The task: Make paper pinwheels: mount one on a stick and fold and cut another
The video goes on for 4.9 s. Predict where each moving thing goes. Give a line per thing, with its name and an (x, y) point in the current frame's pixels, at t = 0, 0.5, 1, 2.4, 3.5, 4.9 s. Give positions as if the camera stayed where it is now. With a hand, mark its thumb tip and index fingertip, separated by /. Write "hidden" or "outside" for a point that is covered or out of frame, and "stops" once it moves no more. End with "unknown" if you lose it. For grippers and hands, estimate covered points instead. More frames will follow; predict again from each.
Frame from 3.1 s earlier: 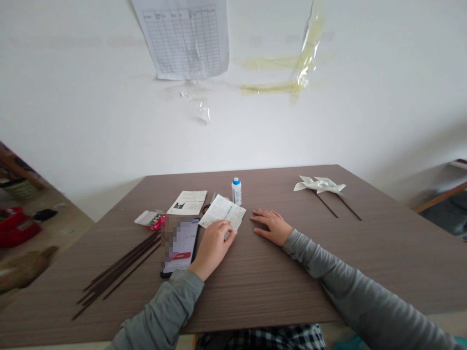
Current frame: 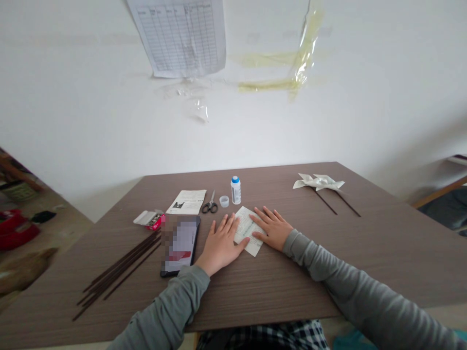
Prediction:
left hand: (246, 238)/(242, 219) (244, 237)/(235, 216) (240, 238)/(245, 228) (240, 233)/(242, 227) (231, 228)/(239, 227) (230, 228)/(237, 227)
right hand: (252, 234)/(246, 216) (258, 229)/(254, 212) (258, 227)/(249, 223) (257, 228)/(253, 230) (259, 221)/(251, 221) (258, 222)/(254, 224)

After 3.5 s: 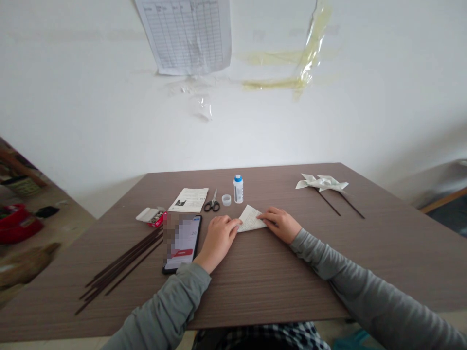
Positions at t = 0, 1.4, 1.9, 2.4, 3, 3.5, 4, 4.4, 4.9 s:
left hand: (233, 226)/(242, 225) (232, 226)/(240, 225) (233, 226)/(240, 226) (233, 226)/(240, 225) (239, 222)/(243, 224) (245, 222)/(251, 218) (245, 224)/(252, 217) stops
right hand: (262, 219)/(253, 220) (261, 221)/(256, 223) (261, 221)/(255, 222) (261, 221)/(256, 222) (262, 222)/(257, 224) (261, 222)/(256, 224) (260, 222)/(257, 224) (256, 224)/(258, 223) (254, 226)/(258, 220)

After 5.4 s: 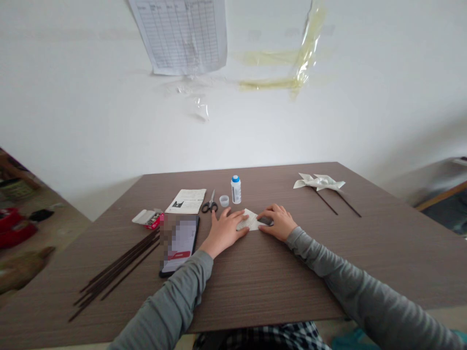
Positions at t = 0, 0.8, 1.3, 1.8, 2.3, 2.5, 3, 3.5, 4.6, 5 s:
left hand: (244, 228)/(248, 218) (246, 228)/(250, 219) (248, 230)/(250, 219) (246, 228)/(251, 218) (247, 230)/(251, 217) (244, 230)/(249, 217) (240, 231)/(243, 216) (231, 231)/(238, 222) (230, 224)/(240, 217) (245, 230)/(249, 223)
right hand: (259, 227)/(255, 219) (272, 226)/(262, 219) (277, 228)/(263, 221) (254, 226)/(249, 217) stops

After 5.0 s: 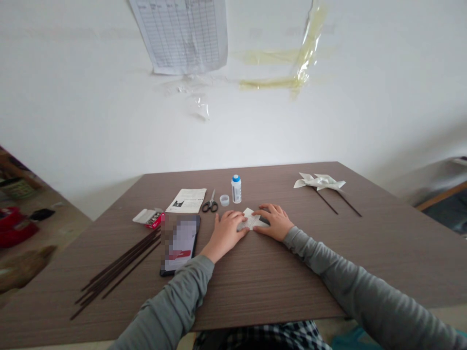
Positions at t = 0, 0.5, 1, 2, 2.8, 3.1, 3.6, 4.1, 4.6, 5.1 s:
left hand: (245, 229)/(249, 222) (244, 229)/(249, 223) (244, 229)/(247, 222) (249, 229)/(251, 221) (237, 231)/(243, 223) (232, 230)/(240, 224) (223, 231)/(236, 223) (221, 231)/(236, 223) (223, 231)/(237, 223) (228, 228)/(235, 222)
right hand: (252, 229)/(250, 215) (258, 229)/(252, 212) (273, 227)/(263, 213) (254, 228)/(250, 214) (265, 229)/(257, 214) (269, 228)/(259, 213) (273, 228)/(261, 214) (277, 228)/(262, 215) (274, 222)/(263, 217) (265, 225)/(260, 218)

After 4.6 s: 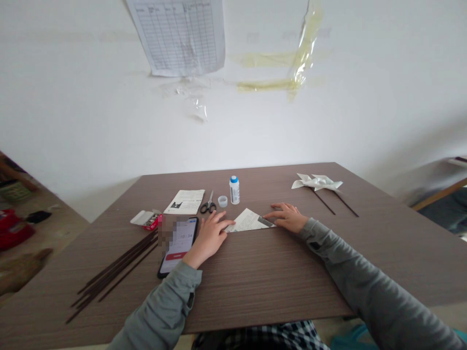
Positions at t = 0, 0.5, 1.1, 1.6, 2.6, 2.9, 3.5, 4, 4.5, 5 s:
square sheet of printed paper: (248, 222) (247, 222) (247, 221) (247, 220) (248, 222) (248, 222) (250, 228) (251, 232) stops
left hand: (221, 232)/(235, 224) (226, 229)/(233, 222) (228, 230)/(234, 223) (229, 230)/(234, 223) (229, 222)/(234, 225) (228, 221)/(233, 224) (232, 233)/(234, 227) (231, 234)/(237, 219) (236, 235)/(238, 225) (238, 236)/(239, 221)
right hand: (272, 223)/(261, 218) (263, 226)/(258, 218) (264, 224)/(260, 219) (265, 225)/(261, 219) (258, 215)/(265, 224) (262, 217)/(266, 226) (256, 228)/(269, 227) (263, 231)/(268, 229) (264, 236)/(256, 225) (261, 240)/(256, 229)

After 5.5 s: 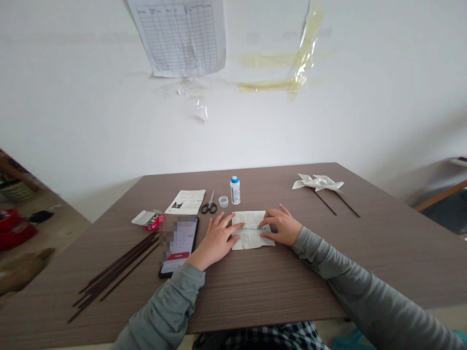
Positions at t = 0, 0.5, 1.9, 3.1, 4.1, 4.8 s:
left hand: (237, 236)/(245, 226) (240, 238)/(246, 228) (245, 240)/(246, 234) (245, 246)/(245, 234) (238, 232)/(241, 226) (236, 228)/(241, 227)
right hand: (259, 235)/(257, 231) (262, 235)/(255, 230) (259, 248)/(255, 237) (260, 247)/(260, 239) (260, 230)/(259, 230) (258, 232)/(255, 229)

